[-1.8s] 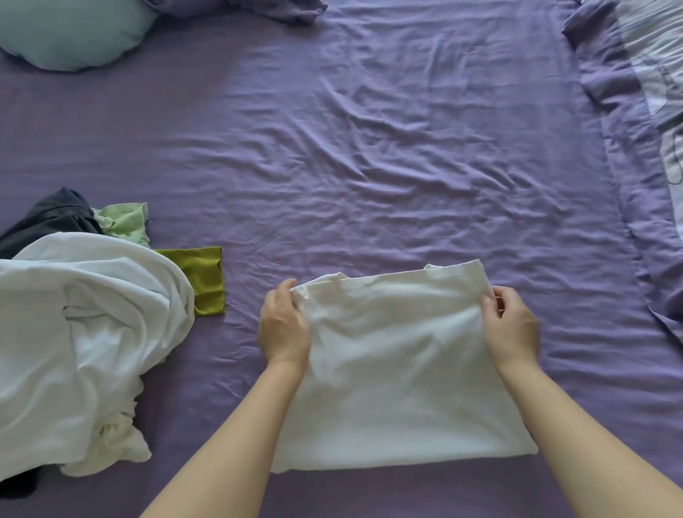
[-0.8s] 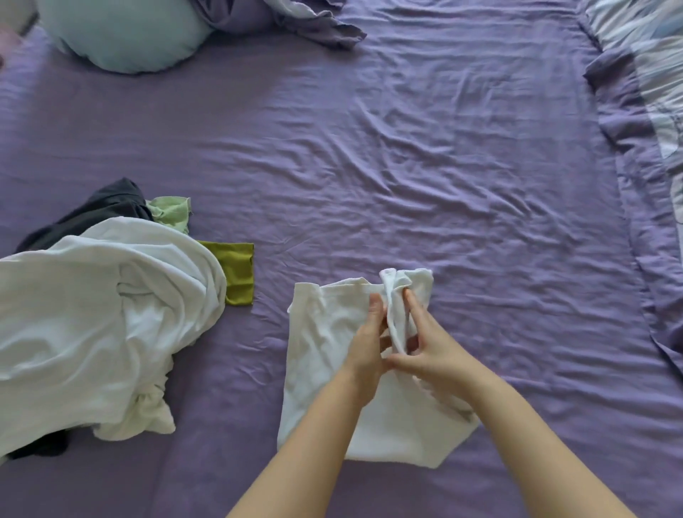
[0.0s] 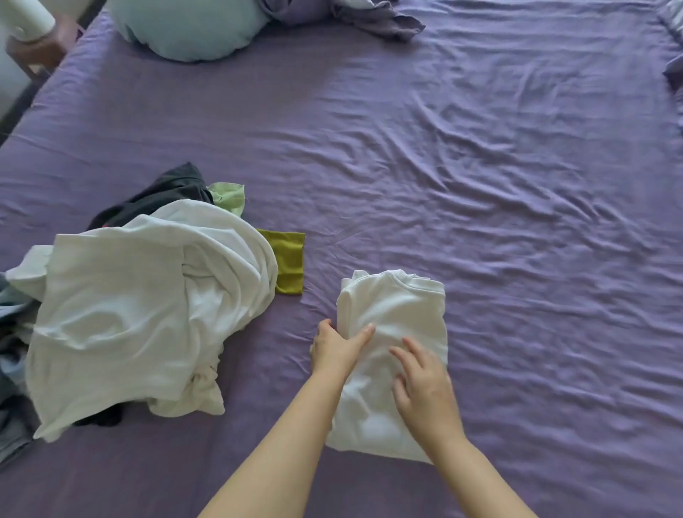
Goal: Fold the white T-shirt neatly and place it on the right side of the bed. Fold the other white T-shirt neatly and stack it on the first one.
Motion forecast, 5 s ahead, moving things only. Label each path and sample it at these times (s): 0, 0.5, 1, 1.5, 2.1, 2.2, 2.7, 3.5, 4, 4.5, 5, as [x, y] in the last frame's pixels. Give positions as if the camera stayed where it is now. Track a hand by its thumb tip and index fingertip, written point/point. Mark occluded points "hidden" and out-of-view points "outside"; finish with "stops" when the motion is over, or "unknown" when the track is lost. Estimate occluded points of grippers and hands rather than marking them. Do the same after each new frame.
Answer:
white T-shirt: [388, 358] [398, 359] [549, 308] [553, 313] [570, 331] [576, 320] stops
white T-shirt: [144, 310] [144, 310] [144, 310] [144, 310] [144, 310] [144, 310] [144, 310] [223, 281] [252, 295] [216, 259] [311, 171]
left hand: [372, 325]/[329, 322] [373, 302]/[388, 310] [538, 250]/[547, 251] [572, 319]/[532, 292] [532, 404]/[504, 372] [528, 424]/[502, 388] outside/[387, 512] outside [40, 373]/[47, 364] outside unknown
right hand: [398, 377]/[393, 343] [443, 340]/[441, 337] [640, 287]/[644, 260] [608, 340]/[642, 321] [640, 423]/[655, 383] [606, 423]/[622, 386] outside/[475, 470] [27, 440]/[68, 392] [81, 337]/[98, 315] outside unknown

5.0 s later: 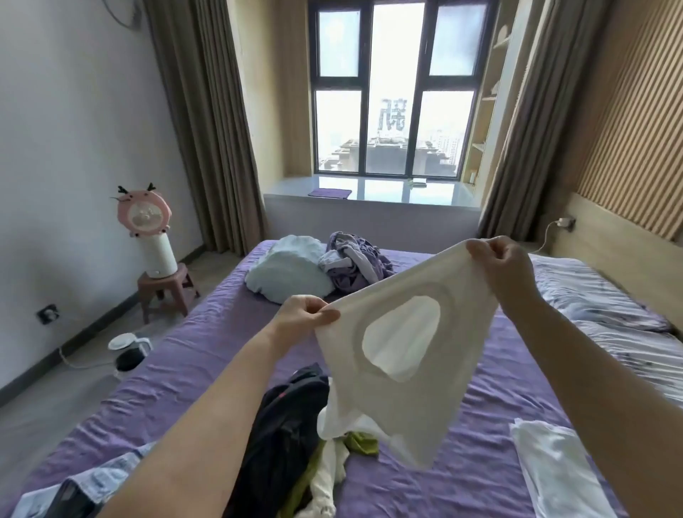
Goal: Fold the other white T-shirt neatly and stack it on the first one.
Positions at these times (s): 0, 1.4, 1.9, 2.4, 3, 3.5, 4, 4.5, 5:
white T-shirt: [408, 368] [438, 379] [438, 401] [419, 383] [423, 417] [421, 379] [421, 356] [443, 382] [425, 413]
left hand: [339, 315]/[335, 319] [456, 267]/[453, 275] [482, 323]/[483, 317] [393, 275]/[374, 293] [398, 309]/[400, 293] [398, 261]/[396, 268] [394, 258]/[400, 276] [426, 321]/[429, 302] [407, 316]/[411, 326]
right hand: [469, 239]/[473, 253] [513, 278]/[506, 286] [524, 306]/[511, 284] [586, 323]/[570, 322] [599, 351]/[575, 330] [584, 285]/[582, 290] [584, 282]/[585, 284] [599, 282]/[591, 283] [586, 323]/[584, 328]

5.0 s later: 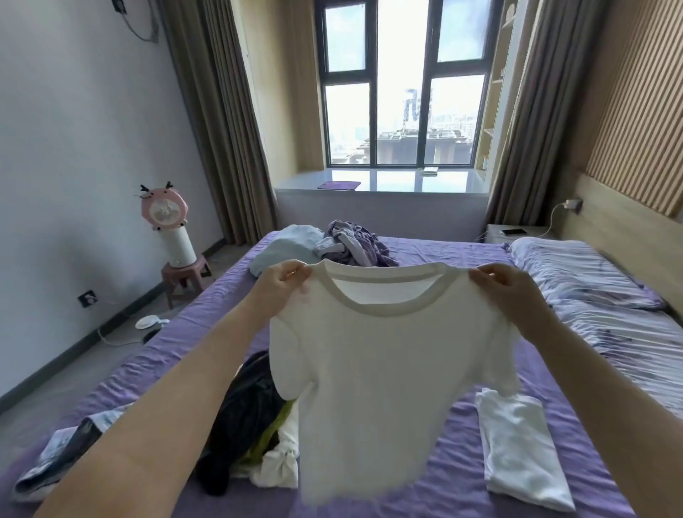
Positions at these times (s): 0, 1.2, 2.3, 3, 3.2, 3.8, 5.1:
white T-shirt: [384, 374] outside outside [386, 516] [386, 517] [384, 503] [384, 515]
left hand: [310, 267]/[314, 276] [297, 421]/[299, 431] [348, 419]/[340, 429] [373, 429]/[385, 420] [403, 460]/[415, 447] [422, 461]/[423, 425] [387, 495]/[392, 472]
right hand: [469, 273]/[469, 278] [438, 454]/[437, 458] [425, 446]/[424, 446] [445, 443]/[456, 436] [445, 453]/[455, 449] [469, 452]/[480, 440] outside/[437, 512]

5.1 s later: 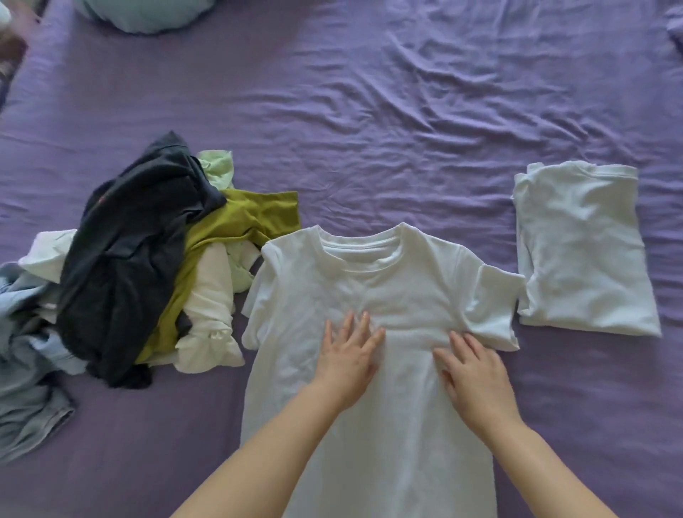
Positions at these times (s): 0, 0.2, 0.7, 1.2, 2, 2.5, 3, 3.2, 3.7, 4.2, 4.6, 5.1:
white T-shirt: [374, 385] [374, 385] [374, 385] [374, 385] [374, 385] [372, 357] [363, 367] [374, 369] [364, 368] [359, 369] [357, 384] [370, 396]
pile of mixed clothes: [128, 267] [128, 267] [128, 267] [115, 254] [88, 244] stops
left hand: [373, 359]/[379, 323] [317, 332]/[325, 304] [222, 307]/[163, 259] [174, 294]/[134, 243] [225, 273]/[225, 251] [242, 258]/[234, 267] [225, 286]/[210, 267] [230, 315]/[233, 324] [222, 324]/[218, 329] [233, 277]/[231, 276] [229, 323]/[209, 303] [252, 516]/[250, 512]
right hand: [449, 397]/[446, 373] [396, 387]/[391, 352] [195, 305]/[170, 249] [177, 297]/[152, 242] [274, 264]/[268, 240] [281, 281]/[290, 252] [269, 300]/[272, 266] [263, 332]/[271, 295] [258, 330]/[273, 301] [256, 324]/[266, 288] [276, 362]/[278, 323] outside/[341, 476]

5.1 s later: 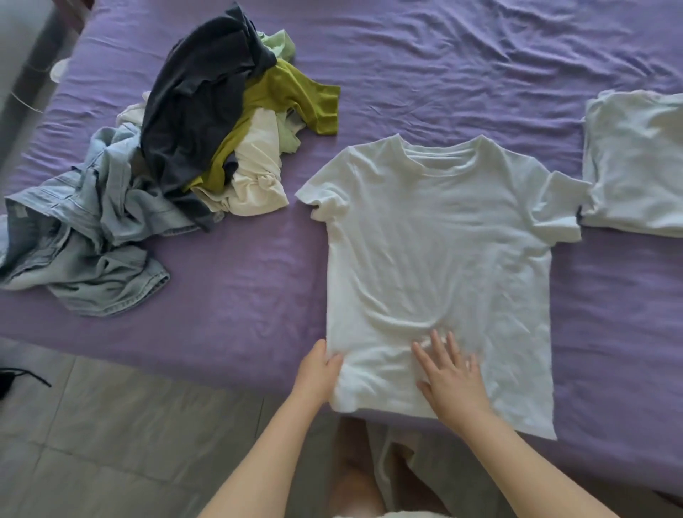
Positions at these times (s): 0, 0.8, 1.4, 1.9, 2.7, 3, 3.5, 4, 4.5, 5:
white T-shirt: [440, 278] [428, 275] [430, 277] [433, 253] [445, 236] [437, 248] [438, 247] [431, 232] [419, 207] [431, 235]
left hand: [340, 357]/[335, 357] [467, 358]/[494, 327] [481, 272]/[482, 232] [541, 201]/[522, 185] [515, 176]/[524, 155] [501, 210]/[510, 190] [387, 198]/[390, 182] [317, 185]/[305, 177] [339, 143]/[353, 156] [364, 212]/[365, 174]
right hand: [417, 374]/[414, 338] [547, 404]/[545, 373] [499, 292]/[498, 269] [549, 214]/[583, 215] [519, 238]/[521, 224] [518, 262]/[520, 237] [428, 221]/[428, 202] [335, 174]/[344, 168] [342, 141]/[336, 156] [372, 200]/[379, 171]

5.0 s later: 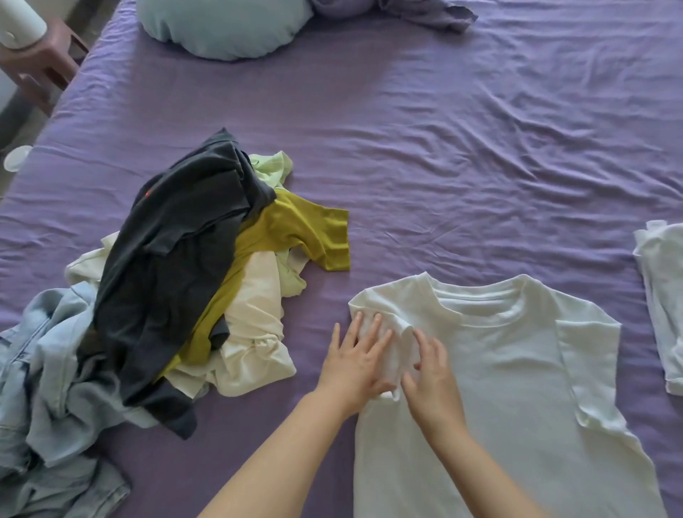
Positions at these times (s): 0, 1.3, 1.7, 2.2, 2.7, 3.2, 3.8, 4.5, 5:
white T-shirt: [491, 422] [493, 468] [500, 466] [521, 459] [496, 404] [495, 373] [482, 370] [488, 369] [501, 365]
left hand: [394, 377]/[390, 323] outside outside outside [448, 358]/[438, 368] [443, 288]/[441, 295] [524, 358]/[538, 351] [474, 376]/[487, 350] [362, 307]/[369, 274]
right hand: [407, 370]/[412, 327] outside outside outside [536, 373]/[555, 392] [546, 305]/[555, 313] [584, 356]/[572, 325] [509, 363]/[496, 324] [413, 362]/[402, 322]

